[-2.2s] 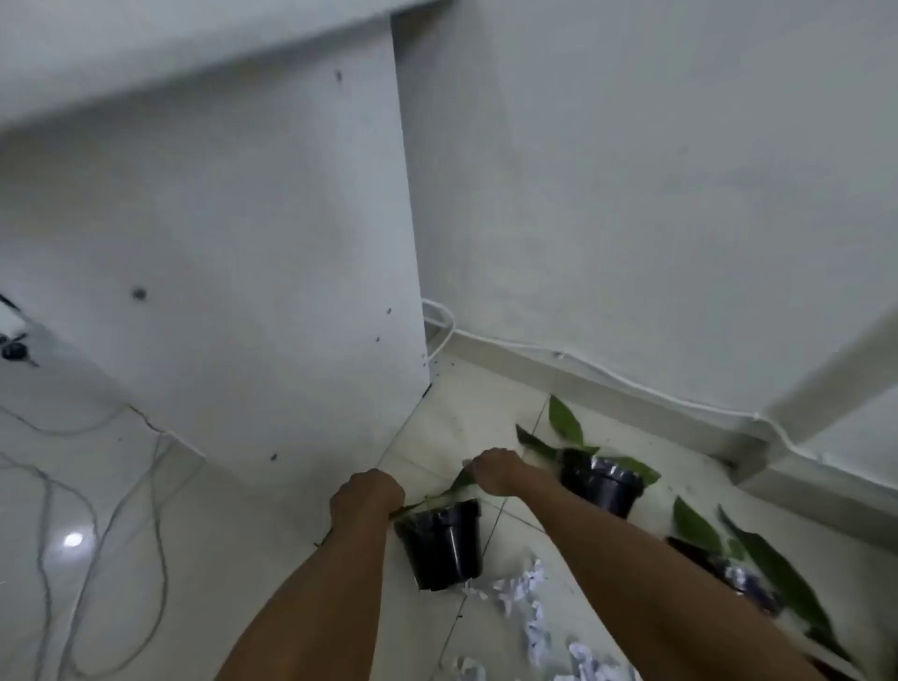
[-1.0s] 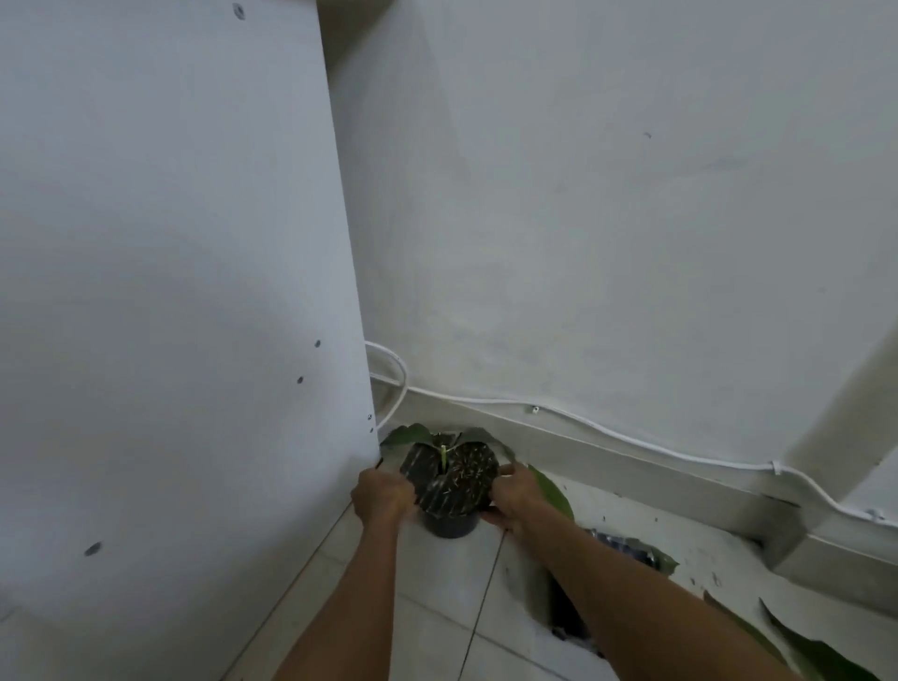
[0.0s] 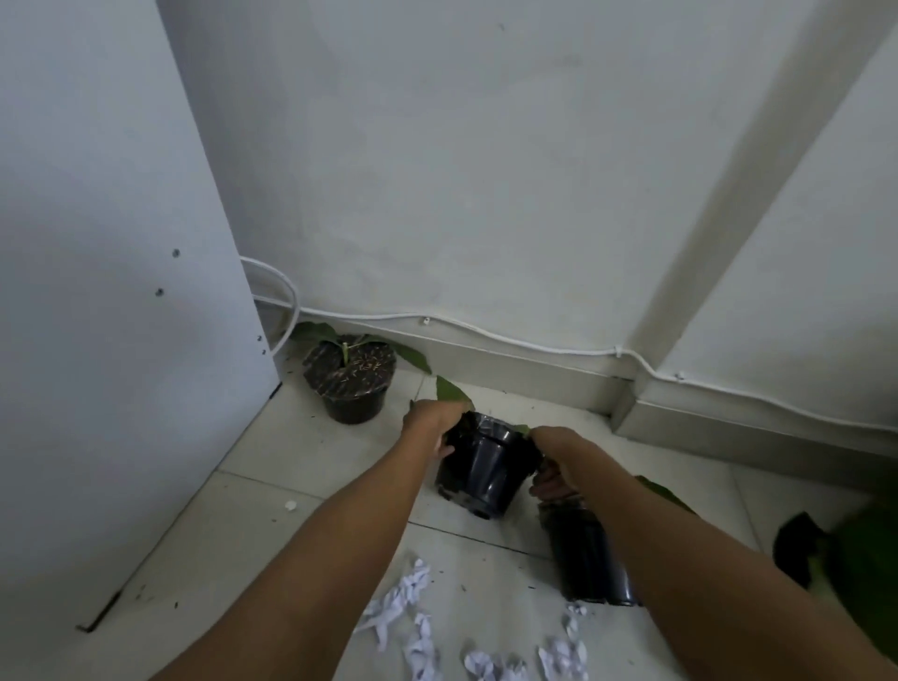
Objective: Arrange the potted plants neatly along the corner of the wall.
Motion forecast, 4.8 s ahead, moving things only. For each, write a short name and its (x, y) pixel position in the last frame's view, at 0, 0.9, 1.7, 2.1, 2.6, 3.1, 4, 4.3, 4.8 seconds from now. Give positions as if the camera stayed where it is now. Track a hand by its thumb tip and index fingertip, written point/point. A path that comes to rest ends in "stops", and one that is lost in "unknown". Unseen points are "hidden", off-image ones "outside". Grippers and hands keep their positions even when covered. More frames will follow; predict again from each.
black pot with leafy plant: (485, 462) (468, 402) (465, 394) stops
black pot with broad-leaved plant: (589, 555) (589, 555) (589, 555) (589, 555) (614, 555) (606, 445) (589, 422) stops
left hand: (475, 408)/(460, 425) (432, 417)/(436, 404) (472, 436)/(458, 450) (574, 450)/(544, 450) (557, 500)/(550, 519) (550, 438)/(556, 421) (601, 453)/(581, 454) (678, 532)/(666, 514) (754, 613)/(749, 628)
right hand: (532, 457)/(535, 478) (509, 420)/(504, 416) (529, 433)/(535, 442) (641, 456)/(654, 464) (642, 507)/(652, 534) (639, 461)/(633, 459) (672, 441)/(667, 460) (808, 535)/(791, 512) (853, 647)/(841, 674)

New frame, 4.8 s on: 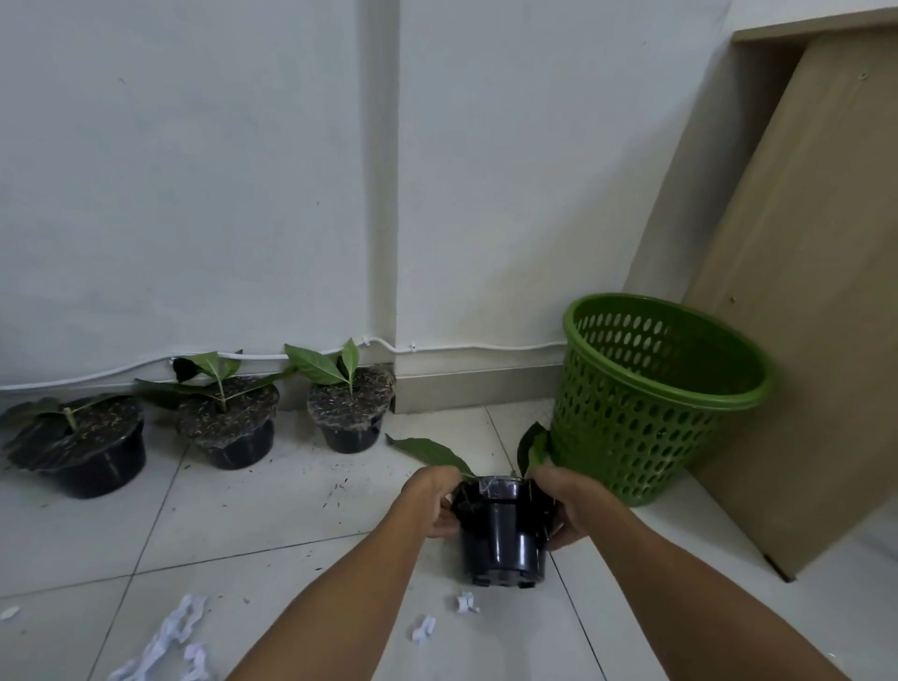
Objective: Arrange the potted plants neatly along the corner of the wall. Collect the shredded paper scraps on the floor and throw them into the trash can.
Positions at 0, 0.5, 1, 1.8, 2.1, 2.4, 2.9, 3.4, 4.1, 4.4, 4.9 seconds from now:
black pot with long-leaved plant: (501, 528) (472, 425) (462, 419) (454, 418) (455, 416) (456, 416) (456, 417) (459, 416) (467, 413) stops
bunch of white paper scraps: (168, 642) (168, 642) (168, 642) (168, 642) (168, 642) (168, 642) (168, 642) (168, 642) (168, 642) (168, 642) outside
left hand: (466, 497)/(463, 509) (434, 434)/(441, 435) (433, 428)/(423, 417) (429, 423)/(434, 414) (431, 421)/(431, 412) (431, 420)/(428, 409) (430, 419)/(422, 407) (436, 425)/(440, 423) (156, 615)/(172, 541) outside/(1, 656) outside/(105, 631)
right hand: (529, 491)/(531, 514) (498, 453)/(498, 443) (493, 426)/(498, 417) (467, 391)/(474, 384) (472, 389)/(475, 385) (474, 389)/(477, 386) (470, 385)/(472, 386) (477, 392)/(474, 399) (315, 515)/(318, 471) (153, 645)/(165, 570) (123, 673)/(126, 628)

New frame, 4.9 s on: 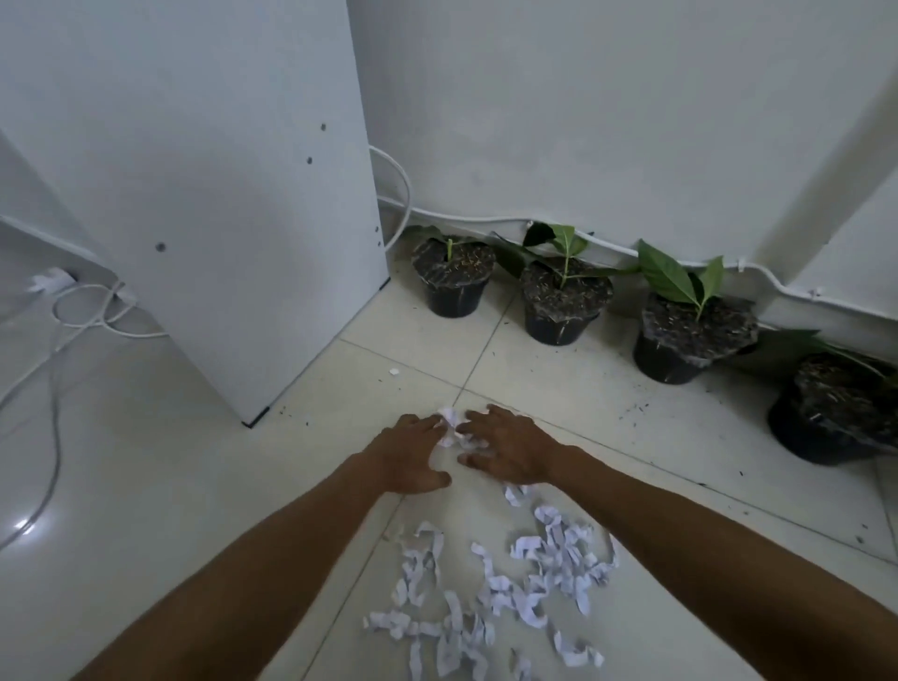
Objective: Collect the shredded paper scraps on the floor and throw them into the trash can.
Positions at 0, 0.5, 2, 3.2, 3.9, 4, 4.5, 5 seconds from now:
bunch of white paper scraps: (498, 569) (501, 585) (669, 388) outside outside outside hidden hidden
small bunch of white paper scraps: hidden hidden (599, 571) (599, 571) (599, 571) (599, 571) (543, 613) (534, 620)
left hand: (452, 480)/(447, 421) (430, 669)/(448, 514) (706, 412)/(691, 416) outside (563, 483)/(541, 446) (554, 509)/(533, 469) (445, 570)/(419, 523) (455, 615)/(420, 562)
right hand: (460, 459)/(459, 427) (524, 612)/(479, 498) (721, 426)/(726, 417) outside (733, 557)/(749, 509) (711, 557)/(728, 510) (544, 574)/(549, 518) outside/(533, 594)

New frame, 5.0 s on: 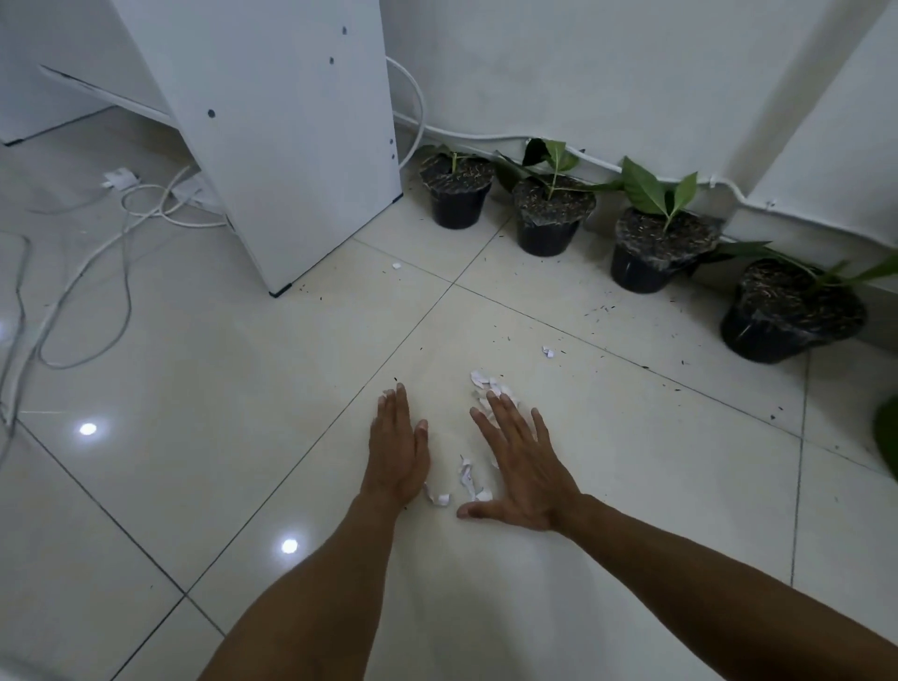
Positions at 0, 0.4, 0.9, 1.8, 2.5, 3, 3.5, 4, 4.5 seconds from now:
small bunch of white paper scraps: (480, 435) (485, 414) (477, 420) (486, 345) (501, 349) (494, 353) (498, 347) (503, 342) (499, 337)
left hand: (419, 424)/(396, 387) (465, 418)/(437, 372) (455, 458)/(414, 394) (417, 270)/(386, 257) (498, 359)/(493, 310) (491, 364)/(492, 317) (492, 349)/(484, 323) (484, 343)/(485, 328) (468, 331)/(467, 334)
right hand: (459, 507)/(477, 407) (467, 441)/(503, 381) (479, 464)/(518, 397) (486, 352)/(510, 313) (505, 364)/(535, 312) (493, 365)/(512, 322) (508, 354)/(520, 335) (512, 347)/(518, 322) (528, 340)/(534, 343)

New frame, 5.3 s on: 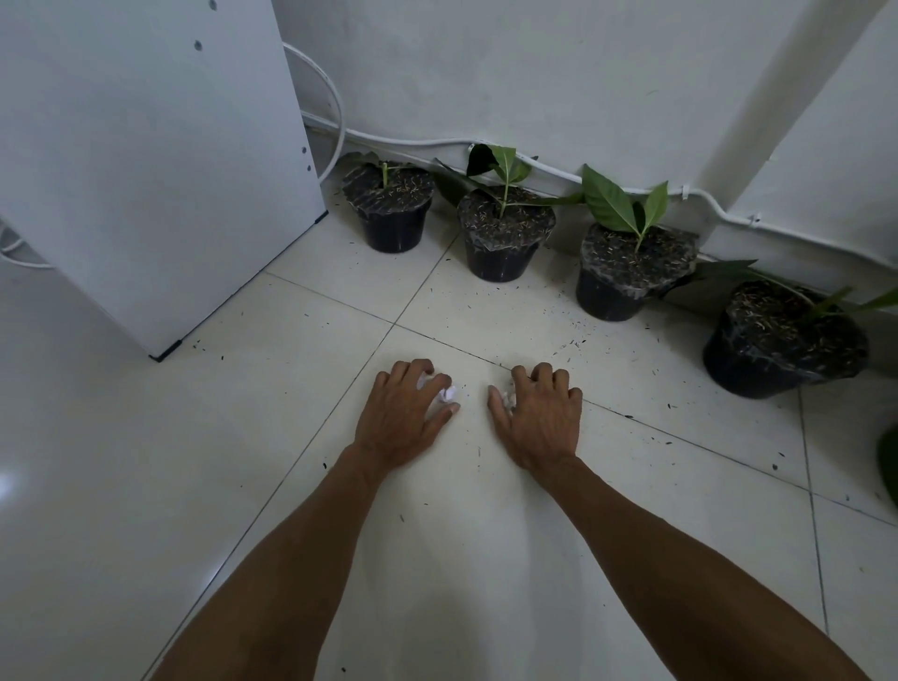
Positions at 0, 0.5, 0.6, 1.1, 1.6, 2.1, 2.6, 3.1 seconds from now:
left hand: (451, 401)/(443, 387) (420, 402)/(411, 417) (411, 412)/(411, 423) (544, 331)/(541, 355) outside outside outside outside
right hand: (497, 389)/(520, 385) (515, 406)/(527, 423) (517, 413)/(531, 428) (748, 363)/(743, 394) outside outside outside outside

